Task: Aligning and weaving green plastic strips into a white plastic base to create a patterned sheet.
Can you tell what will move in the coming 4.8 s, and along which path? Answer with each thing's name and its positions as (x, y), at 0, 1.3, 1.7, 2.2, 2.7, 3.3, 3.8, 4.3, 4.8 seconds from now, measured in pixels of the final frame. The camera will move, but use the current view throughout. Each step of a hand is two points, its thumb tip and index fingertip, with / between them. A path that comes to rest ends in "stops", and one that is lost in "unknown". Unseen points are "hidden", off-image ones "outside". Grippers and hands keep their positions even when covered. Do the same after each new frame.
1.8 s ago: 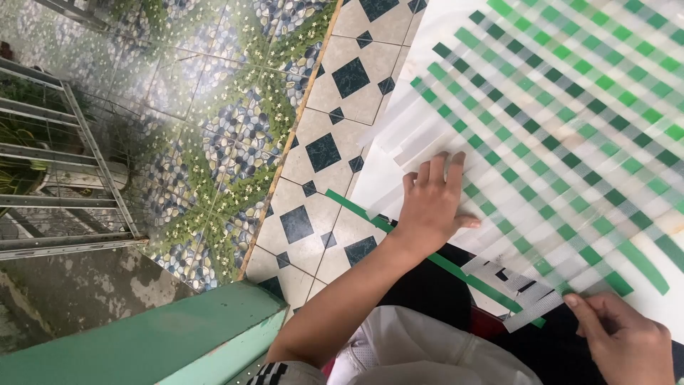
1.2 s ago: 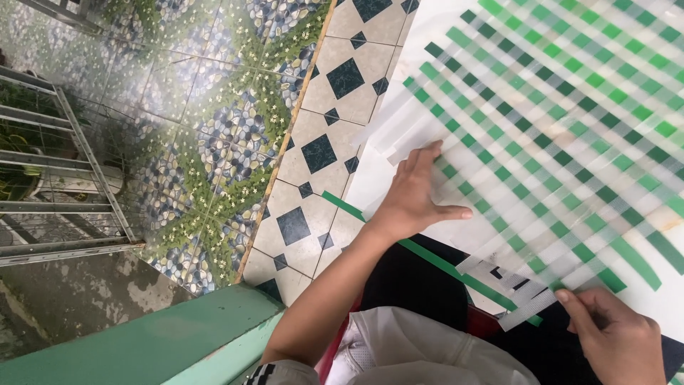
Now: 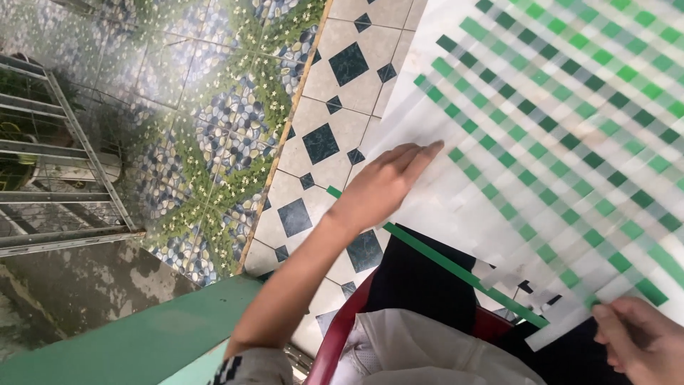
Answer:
left hand: (388, 175)/(437, 145) (419, 173)/(419, 157) (429, 171)/(420, 165) (423, 192)/(406, 187) (405, 175)/(427, 134) (399, 144)/(448, 126) (414, 156)/(451, 129) (415, 150)/(442, 141) (418, 150)/(433, 135)
right hand: (599, 306)/(595, 326) (602, 315)/(606, 311) (590, 312)/(592, 317) (588, 303)/(642, 313) (609, 317)/(614, 328) (613, 319)/(616, 329) (611, 318)/(607, 331) (606, 318)/(604, 328) (610, 319)/(607, 345)

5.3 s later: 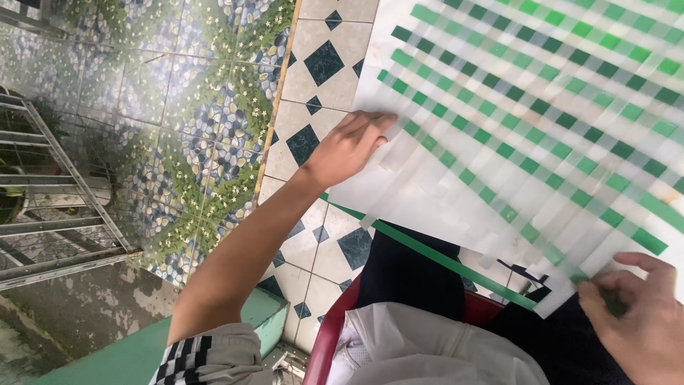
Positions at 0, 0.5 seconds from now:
left hand: (385, 139)/(392, 120) (395, 166)/(397, 125)
right hand: (584, 285)/(623, 262) (591, 285)/(621, 276)

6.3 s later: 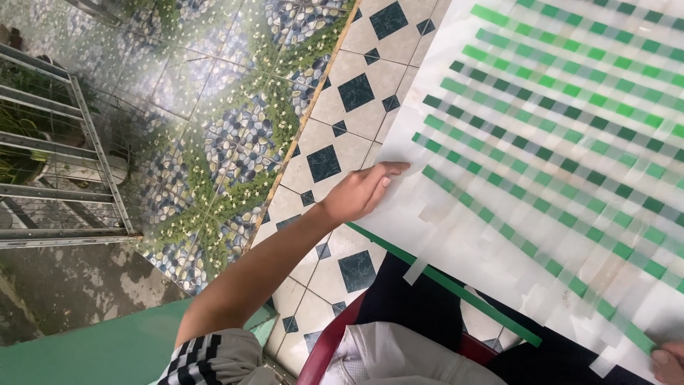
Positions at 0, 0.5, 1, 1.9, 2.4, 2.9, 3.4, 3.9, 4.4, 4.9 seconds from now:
green plastic strip: hidden hidden (536, 258) (536, 262) (538, 262) (540, 261) (541, 261) (538, 259) (534, 255) (553, 265)
left hand: (386, 177)/(400, 172) (394, 187)/(403, 178) (395, 195)/(404, 179) (395, 192)/(404, 189) (410, 176)/(419, 163) (413, 173)/(426, 163) (407, 179)/(426, 161) (425, 208)/(423, 167) (433, 215)/(443, 192) (454, 220)/(443, 191)

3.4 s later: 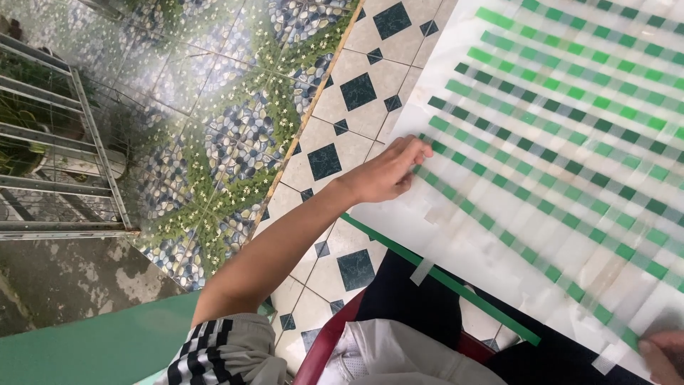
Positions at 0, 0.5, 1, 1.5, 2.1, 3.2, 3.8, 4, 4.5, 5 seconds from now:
green plastic strip: (538, 262) (535, 260) (533, 255) (552, 265) (559, 254) (560, 253) (548, 240) (553, 246) (555, 242) (558, 249)
left hand: (408, 177)/(427, 159) (425, 206)/(424, 165) (433, 213)/(444, 190) (454, 218)/(444, 189) (451, 214)/(447, 186) (531, 270)/(514, 191) (530, 270)/(512, 189) (495, 201)/(490, 140) (485, 210)/(502, 165) (488, 219)/(499, 180)
right hand: (641, 342)/(642, 344) (633, 336)/(643, 338) (635, 328)/(655, 333) (639, 357)/(667, 333) (652, 333)/outside (676, 333)/outside (670, 317)/(683, 308) outside (549, 249)/(571, 201) (548, 249)/(570, 209)

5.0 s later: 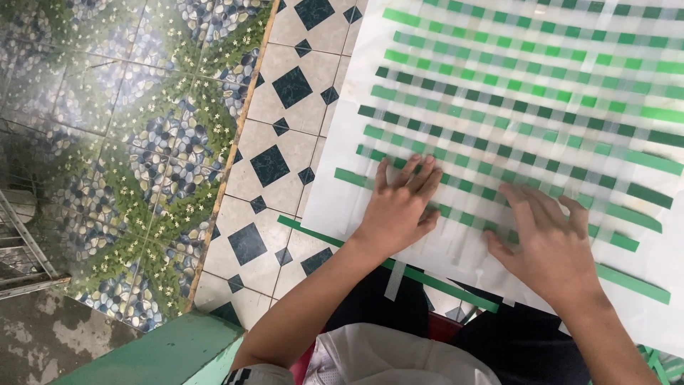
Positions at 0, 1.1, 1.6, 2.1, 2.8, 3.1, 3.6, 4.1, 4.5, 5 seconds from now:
left hand: (434, 209)/(438, 171) (452, 211)/(459, 181) (449, 210)/(454, 187) (447, 208)/(455, 188) (448, 208)/(457, 189) (449, 210)/(457, 189) (449, 211)/(456, 190) (452, 212)/(457, 189) (451, 210)/(455, 187) (444, 212)/(455, 189)
right hand: (491, 230)/(505, 190) (509, 239)/(525, 211) (654, 245)/(652, 237) (645, 239)/(647, 235) (648, 240)/(646, 235) (651, 244)/(649, 232) (647, 242)/(651, 233) (637, 235)/(644, 229) (632, 233)/(643, 228) (569, 229)/(589, 209)

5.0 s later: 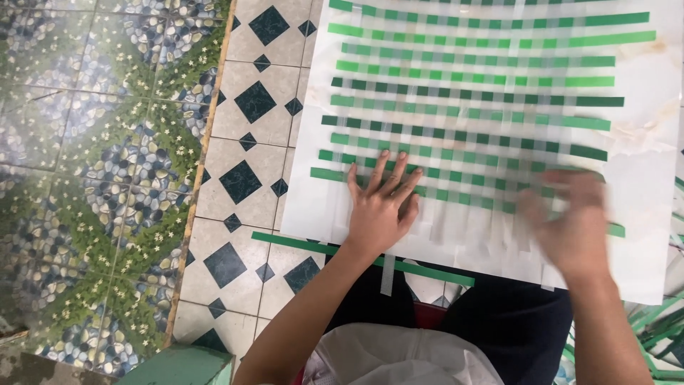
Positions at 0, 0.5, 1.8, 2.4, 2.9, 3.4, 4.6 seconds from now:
left hand: (415, 195)/(422, 172) (418, 191)/(425, 158) (327, 163)/(342, 110) (331, 165)/(351, 122) (342, 159)/(352, 125) (347, 138)/(362, 48) (446, 184)/(452, 138)
right hand: (526, 196)/(539, 175) (468, 202)/(468, 157) (470, 203)/(464, 164) (470, 205)/(463, 161) (474, 212)/(467, 170) (447, 158)/(482, 109) (453, 150)/(484, 108)

